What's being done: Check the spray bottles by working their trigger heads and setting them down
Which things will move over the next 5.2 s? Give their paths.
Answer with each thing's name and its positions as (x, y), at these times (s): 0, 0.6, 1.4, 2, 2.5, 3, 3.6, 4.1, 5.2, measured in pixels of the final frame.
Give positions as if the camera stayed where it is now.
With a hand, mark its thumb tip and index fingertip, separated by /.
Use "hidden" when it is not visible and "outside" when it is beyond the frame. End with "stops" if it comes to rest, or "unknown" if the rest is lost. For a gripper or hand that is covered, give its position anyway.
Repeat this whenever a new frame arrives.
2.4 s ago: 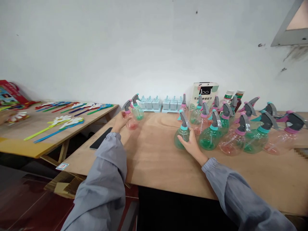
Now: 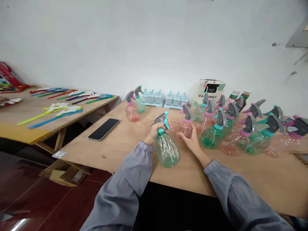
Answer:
green spray bottle with teal trigger: (166, 145) (169, 140) (169, 136) (146, 128) (125, 123) (125, 118) stops
pink spray bottle: (186, 126) (186, 127) (186, 127) (186, 127) (186, 126) (186, 126) (179, 133) (174, 139) (174, 140)
green spray bottle with teal trigger: (214, 133) (214, 133) (214, 133) (214, 133) (214, 133) (214, 133) (214, 133) (212, 131) (199, 133)
left hand: (165, 128)/(168, 125) (163, 124)/(165, 120) (162, 122)/(163, 120) (148, 117)/(145, 111) (127, 118)/(118, 118) unknown
right hand: (179, 133)/(189, 123) (179, 133)/(188, 123) (179, 133)/(188, 123) (179, 134)/(187, 123) (178, 134)/(187, 123) (177, 134)/(186, 123) (180, 140)/(183, 129) (205, 129)/(224, 124) (196, 132)/(206, 125)

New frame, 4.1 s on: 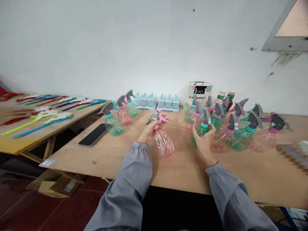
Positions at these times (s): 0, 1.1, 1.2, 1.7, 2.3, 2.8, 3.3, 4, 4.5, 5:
pink spray bottle: (163, 139) (164, 140) (163, 140) (162, 140) (128, 141) (96, 137) (97, 135) stops
green spray bottle with teal trigger: (201, 130) (189, 133) (189, 133) (189, 133) (189, 133) (188, 133) (185, 133) (170, 136) (172, 146) (168, 142)
left hand: (162, 121)/(165, 115) (160, 124)/(162, 121) (159, 124)/(161, 122) (160, 125)/(163, 122) (132, 125)/(128, 119) (96, 124)/(93, 123) (68, 136)/(73, 118) (173, 122)/(173, 118) (167, 126)/(169, 124) unknown
right hand: (194, 128)/(211, 123) (186, 132)/(195, 124) (186, 132)/(194, 124) (186, 132)/(195, 124) (186, 131)/(193, 126) (185, 132)/(192, 126) (187, 131)/(190, 126) (196, 125)/(202, 119) (190, 125)/(200, 120) (190, 125)/(200, 120)

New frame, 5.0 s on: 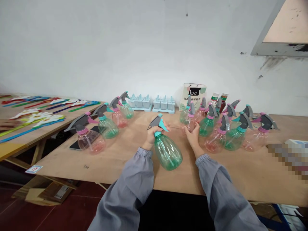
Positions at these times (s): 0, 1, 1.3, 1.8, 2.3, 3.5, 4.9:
green spray bottle with teal trigger: (162, 144) (156, 136) (145, 131) (141, 117) (141, 108) stops
pink spray bottle: (190, 122) (189, 122) (189, 122) (183, 125) (168, 134) (156, 139) (152, 147)
green spray bottle with teal trigger: (185, 113) (185, 113) (185, 113) (185, 113) (185, 113) (186, 113) (183, 132)
right hand: (185, 126)/(195, 121) (182, 127)/(195, 121) (181, 128)/(194, 122) (176, 133)/(188, 125) (163, 146)/(172, 132) (181, 111)/(191, 107) (179, 135)/(186, 125)

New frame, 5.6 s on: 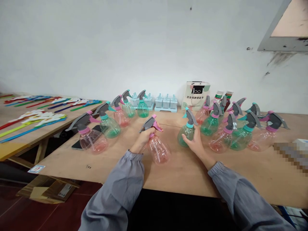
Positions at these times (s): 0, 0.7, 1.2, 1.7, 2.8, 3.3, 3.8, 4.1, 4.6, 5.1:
pink spray bottle: (157, 145) (143, 134) (135, 123) (138, 113) stops
green spray bottle with teal trigger: (187, 132) (187, 131) (187, 132) (187, 132) (165, 139) (168, 141) (166, 151) (166, 151) (164, 154) (167, 149)
pink spray bottle: (222, 137) (222, 137) (222, 137) (222, 137) (222, 137) (198, 135) (193, 135) stops
left hand: (157, 131)/(158, 128) (146, 122)/(146, 116) (141, 117)/(133, 117) (145, 113)/(132, 109) (165, 127)/(167, 118) (165, 124)/(162, 122) (159, 132)/(161, 129) (160, 132)/(162, 128) (160, 133)/(163, 128) (161, 131)/(165, 125)
right hand: (183, 134)/(190, 125) (183, 134)/(190, 125) (183, 134)/(190, 125) (182, 134)/(189, 125) (234, 125)/(246, 117) (194, 132)/(195, 131) (189, 134)/(191, 131) stops

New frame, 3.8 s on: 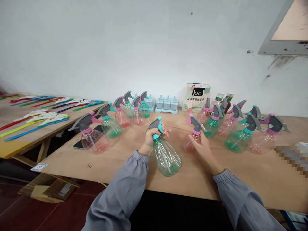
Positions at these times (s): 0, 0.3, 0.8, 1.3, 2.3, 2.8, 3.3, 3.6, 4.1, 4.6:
green spray bottle with teal trigger: (166, 153) (166, 152) (164, 155) (166, 150) (130, 127) (132, 124) stops
pink spray bottle: (193, 137) (193, 138) (193, 138) (193, 139) (193, 139) (193, 140) (181, 140) (173, 142) (170, 143) (170, 150)
green spray bottle with pink trigger: (212, 124) (212, 124) (212, 124) (212, 124) (212, 124) (212, 124) (212, 124) (212, 124) (204, 127) (195, 133)
left hand: (160, 133)/(162, 130) (160, 133)/(163, 129) (161, 135)/(163, 130) (162, 133)/(165, 127) (131, 115)/(129, 115) (132, 115)/(110, 111) (190, 138)/(179, 119) (181, 130)/(175, 121) (170, 129)/(172, 123) (168, 133)/(170, 127)
right hand: (189, 136)/(192, 133) (190, 136)/(192, 133) (190, 136)/(192, 132) (189, 136)/(192, 133) (189, 136)/(191, 132) (188, 137)/(191, 132) (178, 148)/(177, 135) (202, 131)/(208, 120) (199, 127)/(209, 121) (190, 136)/(198, 126)

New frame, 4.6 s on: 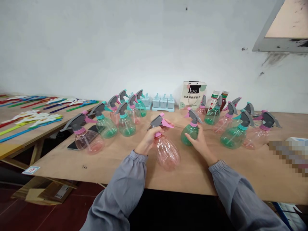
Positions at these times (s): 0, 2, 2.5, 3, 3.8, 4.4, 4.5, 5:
pink spray bottle: (166, 148) (109, 142) (112, 137) stops
green spray bottle with pink trigger: (191, 131) (189, 132) (189, 131) (188, 133) (167, 140) (168, 144) stops
pink spray bottle with grey head: (201, 111) (201, 111) (201, 111) (201, 111) (200, 113) (191, 125) (187, 129) (186, 133)
left hand: (163, 131)/(165, 125) (113, 121)/(109, 119) (114, 119)/(101, 119) (146, 124)/(135, 119) (170, 123)/(169, 119) (165, 127)/(171, 118) (165, 127)/(169, 118) (163, 128)/(165, 125)
right hand: (186, 134)/(194, 123) (185, 134)/(193, 124) (185, 134)/(192, 124) (183, 135)/(192, 125) (196, 114)/(206, 109) (186, 130)/(194, 121) (183, 136)/(191, 125) (182, 139)/(189, 127)

